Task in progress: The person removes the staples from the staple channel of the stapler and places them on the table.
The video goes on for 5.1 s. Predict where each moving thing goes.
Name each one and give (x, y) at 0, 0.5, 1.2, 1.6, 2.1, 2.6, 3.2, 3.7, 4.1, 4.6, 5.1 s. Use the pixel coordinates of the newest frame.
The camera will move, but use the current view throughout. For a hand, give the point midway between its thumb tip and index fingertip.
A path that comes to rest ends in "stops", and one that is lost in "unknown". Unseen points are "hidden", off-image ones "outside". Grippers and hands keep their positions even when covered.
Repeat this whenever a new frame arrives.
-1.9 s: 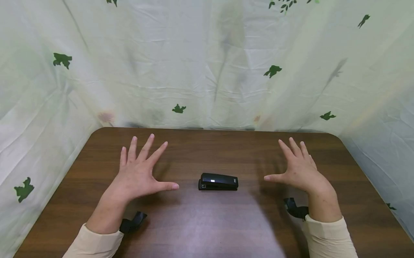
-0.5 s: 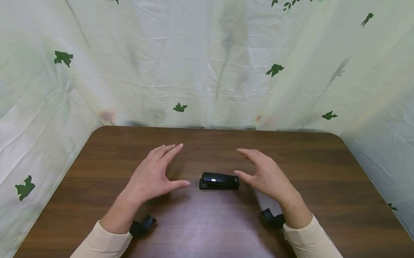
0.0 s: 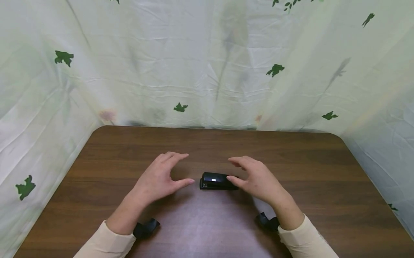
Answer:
left hand: (185, 169) (193, 176) (200, 184) stops
right hand: (222, 170) (216, 177) (214, 179) (214, 180) (214, 180) (217, 177) (222, 177) (225, 178) (228, 178) (232, 179) (234, 179)

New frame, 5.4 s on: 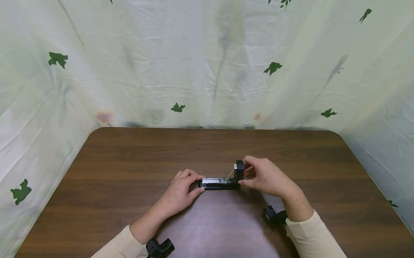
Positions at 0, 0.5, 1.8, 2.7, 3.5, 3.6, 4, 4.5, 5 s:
right hand: (235, 179) (237, 179) (236, 178) (241, 178) (247, 180) (248, 180) (249, 182) (249, 183) (242, 174)

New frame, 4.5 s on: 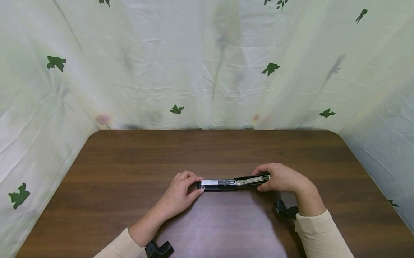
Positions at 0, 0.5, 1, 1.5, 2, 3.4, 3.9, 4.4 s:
right hand: (248, 184) (241, 175) (225, 179) (219, 183) (216, 187) (215, 187) stops

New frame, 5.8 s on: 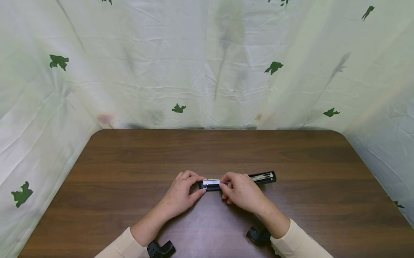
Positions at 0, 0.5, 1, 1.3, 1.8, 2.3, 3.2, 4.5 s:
black stapler: (216, 188) (215, 188) (215, 188) (215, 188) (215, 187) (215, 187) (208, 185) (222, 185)
silver staple strip: (217, 182) (216, 181) (216, 181) (216, 181) (216, 179) (215, 179) (211, 188) (213, 220)
right hand: (214, 187) (212, 186) (212, 185) (212, 186) (212, 183) (212, 182) (208, 192) (213, 218)

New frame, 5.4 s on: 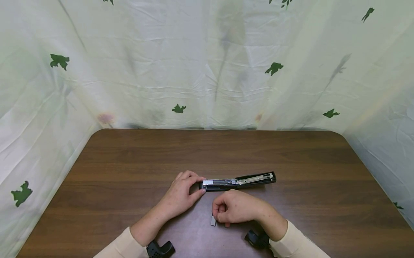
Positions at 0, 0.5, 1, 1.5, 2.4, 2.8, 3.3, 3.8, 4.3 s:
black stapler: (222, 185) (222, 185) (222, 185) (222, 186) (222, 185) (222, 184) (212, 187) stops
right hand: (213, 219) (212, 218) (209, 218) (208, 218) (206, 216) (206, 208) (209, 187) stops

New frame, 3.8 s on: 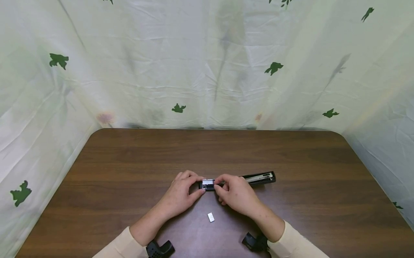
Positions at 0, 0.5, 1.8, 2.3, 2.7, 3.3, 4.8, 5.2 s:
silver staple strip: (208, 182) (208, 182) (208, 182) (207, 182) (207, 181) (208, 180) (211, 202) (215, 209)
right hand: (208, 187) (207, 187) (204, 185) (204, 184) (204, 183) (205, 182) (208, 199) (212, 205)

